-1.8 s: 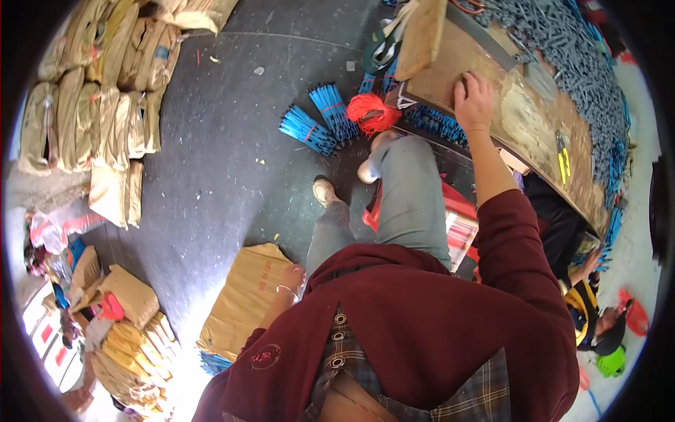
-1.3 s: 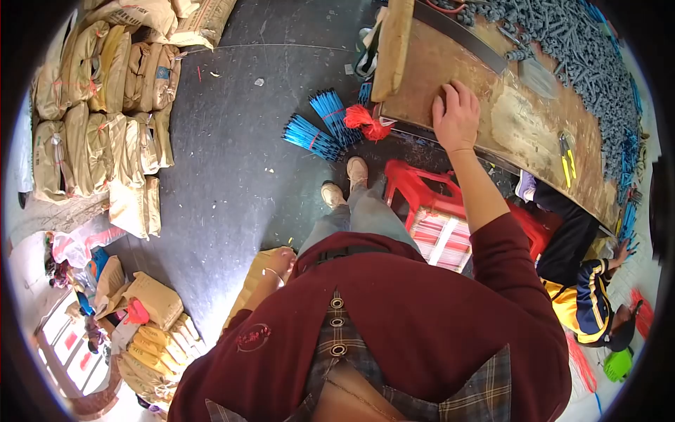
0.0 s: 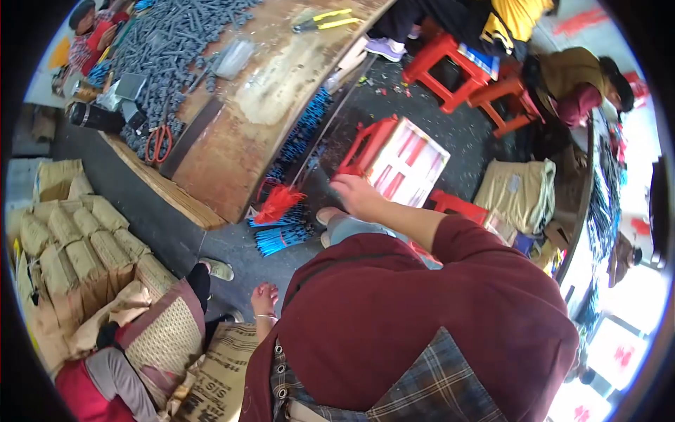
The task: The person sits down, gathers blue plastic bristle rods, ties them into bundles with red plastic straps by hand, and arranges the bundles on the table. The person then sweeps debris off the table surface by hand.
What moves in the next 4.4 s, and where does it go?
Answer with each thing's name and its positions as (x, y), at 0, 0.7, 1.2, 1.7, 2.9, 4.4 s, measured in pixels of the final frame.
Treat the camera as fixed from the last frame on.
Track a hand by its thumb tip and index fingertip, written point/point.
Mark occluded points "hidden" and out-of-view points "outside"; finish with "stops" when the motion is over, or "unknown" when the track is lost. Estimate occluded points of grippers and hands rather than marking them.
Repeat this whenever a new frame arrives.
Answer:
red plastic stool: (395, 164) (395, 164) (395, 164) (395, 164) (430, 115) (431, 134)
left hand: (267, 285)/(267, 283) (277, 277)/(279, 276) (299, 289)/(299, 289) (314, 249)/(314, 252) (371, 215)/(367, 221) (312, 176)/(307, 172)
right hand: (344, 199)/(333, 185) (437, 264)/(436, 264) (427, 218)/(424, 219) (460, 202)/(459, 205) (438, 121)/(438, 114) (430, 117)/(429, 114)

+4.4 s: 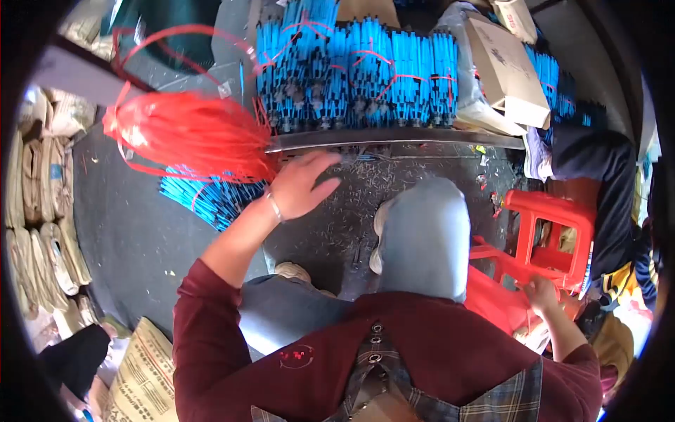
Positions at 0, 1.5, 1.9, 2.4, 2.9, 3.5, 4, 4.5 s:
red plastic stool: (501, 295) (472, 186) stops
tied bundle of blue rods: (295, 63) hidden (338, 89) (330, 205) (211, 242) (210, 233) (220, 227) (232, 221)

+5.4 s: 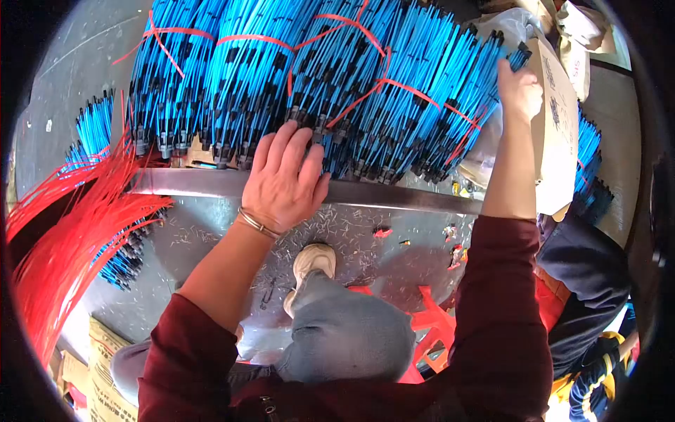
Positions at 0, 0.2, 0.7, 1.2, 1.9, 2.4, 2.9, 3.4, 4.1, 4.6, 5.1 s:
tied bundle of blue rods: (406, 97) (406, 97) (406, 97) (406, 97) (406, 97) (406, 97) (402, 103) (402, 104) (440, 92) (428, 119) (414, 142)
handful of loose blue rods: (490, 74) (514, 85) (585, 135) (568, 175) (238, 121) (245, 100) (200, 239) (91, 252) (243, 272) (239, 288) (239, 288)
left hand: (319, 177)/(319, 145) (318, 178)/(318, 148) (317, 231)/(300, 181) (318, 223)/(313, 118) (247, 143)/(258, 127) (252, 115)/(249, 100) (209, 316)/(201, 255) (124, 309)/(143, 272) (230, 312)/(217, 294) (420, 122)/(365, 110) (433, 153)/(403, 125)
right hand: (501, 60)/(523, 77) (540, 72)/(556, 93) unknown

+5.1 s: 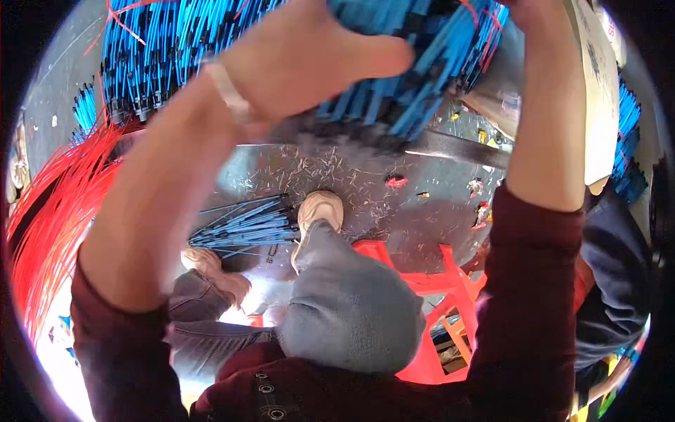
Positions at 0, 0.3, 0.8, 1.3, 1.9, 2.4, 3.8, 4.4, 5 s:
tied bundle of blue rods: (406, 63) (300, 118) (119, 293) (91, 338) (99, 232) (107, 256) (107, 256) hidden hidden
bundle of blue rods: (493, 3) (493, 3) (493, 3) (493, 3) (493, 3) (445, 62) (280, 167) (144, 333) (145, 286)
red plastic strap: (494, 1) (494, 1) (494, 1) (494, 1) (460, 60) (432, 106) (425, 229) (144, 333) (140, 285)
left hand: (413, 63)/(378, 38) (245, 209)/(200, 134) (202, 278)/(195, 202) (174, 314)/(174, 279) (89, 220)/(77, 227) (149, 248)/(147, 241) (290, 259)/(285, 157) (152, 339)/(166, 332) (140, 302)/(147, 295)
right hand: outside (445, 9)/(438, 30) (178, 253)/(185, 232) (116, 336)/(107, 324) (280, 201)/(280, 188) (447, 55)/(487, 70) (236, 163)/outside (133, 320)/(135, 293) (158, 256)/(161, 243)

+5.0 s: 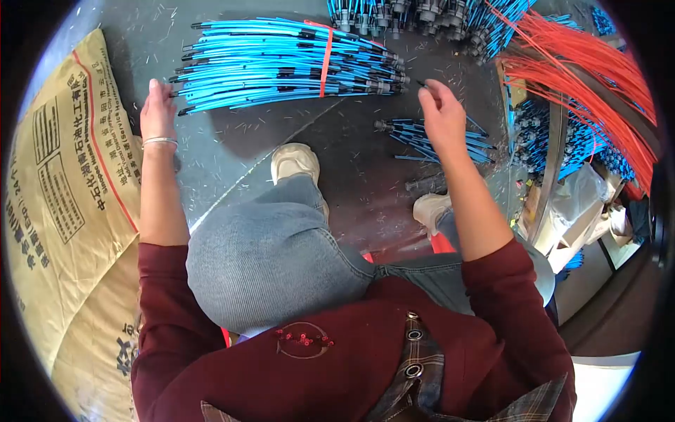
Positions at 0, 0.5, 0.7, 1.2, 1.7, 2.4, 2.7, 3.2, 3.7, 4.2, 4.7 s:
bundle of blue rods: (290, 65) (289, 71) (293, 96) (286, 115) (298, 119) (299, 125) (298, 124) (298, 122) (300, 119) (296, 121) (304, 132)
red plastic strap: (326, 59) (320, 72) (316, 95) (319, 112) (335, 130) (323, 119) (323, 112) (349, 104) (318, 137) (371, 125) (313, 166)
left hand: (152, 80)/(162, 84) (289, 88)/(297, 17) (285, 130)/(287, 73) (300, 134)/(292, 86) (308, 141)/(325, 98) (310, 142)/(324, 100) (310, 147)/(322, 98) (311, 140)/(327, 95) (312, 145)/(326, 110) (311, 148)/(321, 101) (321, 156)/(337, 120)
right hand: (423, 88)/(429, 82) (338, 98)/(338, 73) (350, 124)/(343, 108) (343, 111)/(343, 107) (387, 128)/(393, 126) (396, 126)/(403, 121) (380, 67)/(387, 53) (310, 137)/(310, 141) (320, 208)/(325, 197) (382, 116)/(376, 123) (303, 87)/(292, 70)

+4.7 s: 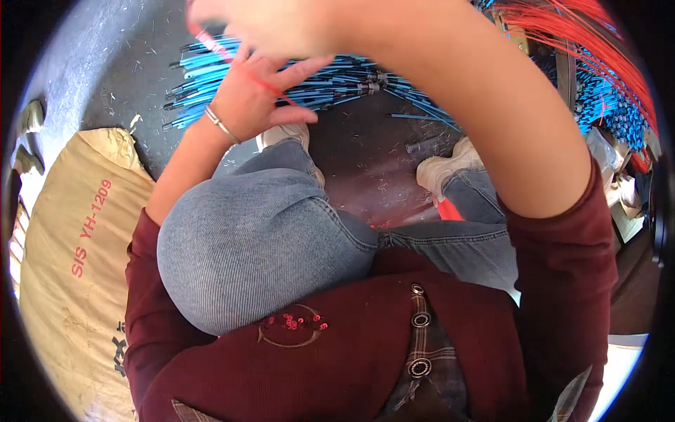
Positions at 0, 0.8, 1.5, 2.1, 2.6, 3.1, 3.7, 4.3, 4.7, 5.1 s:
handful of loose blue rods: (420, 103) (526, 94) (364, 66) (379, 65) (358, 75) (348, 100) (282, 100) hidden hidden hidden
bundle of blue rods: (280, 82) (218, 78) (218, 78) (218, 78) (218, 78) (218, 78) (218, 78) (218, 78) (218, 78) (264, 85)
red plastic strap: (258, 79) (250, 93) (178, 122) (159, 81) (169, 113) (218, 101) (275, 68) (238, 108) (202, 216) (151, 230)
left hand: (302, 109)/(317, 65) (159, 51)/(217, 6) (155, 47)/outside (158, 89)/(203, 32) (153, 174)/(219, 42) (238, 193)/(276, 21) (284, 138)/(291, 118) (241, 192)/(253, 200) (207, 219)/(234, 220) (110, 364)/(119, 366)
right hand: (258, 12)/(246, 0) (535, 115)/(540, 90) (439, 71)/(432, 54) (454, 62)/(449, 39) (434, 77)/(426, 53) (351, 97)/(351, 74) (337, 8)/(338, 29) unknown

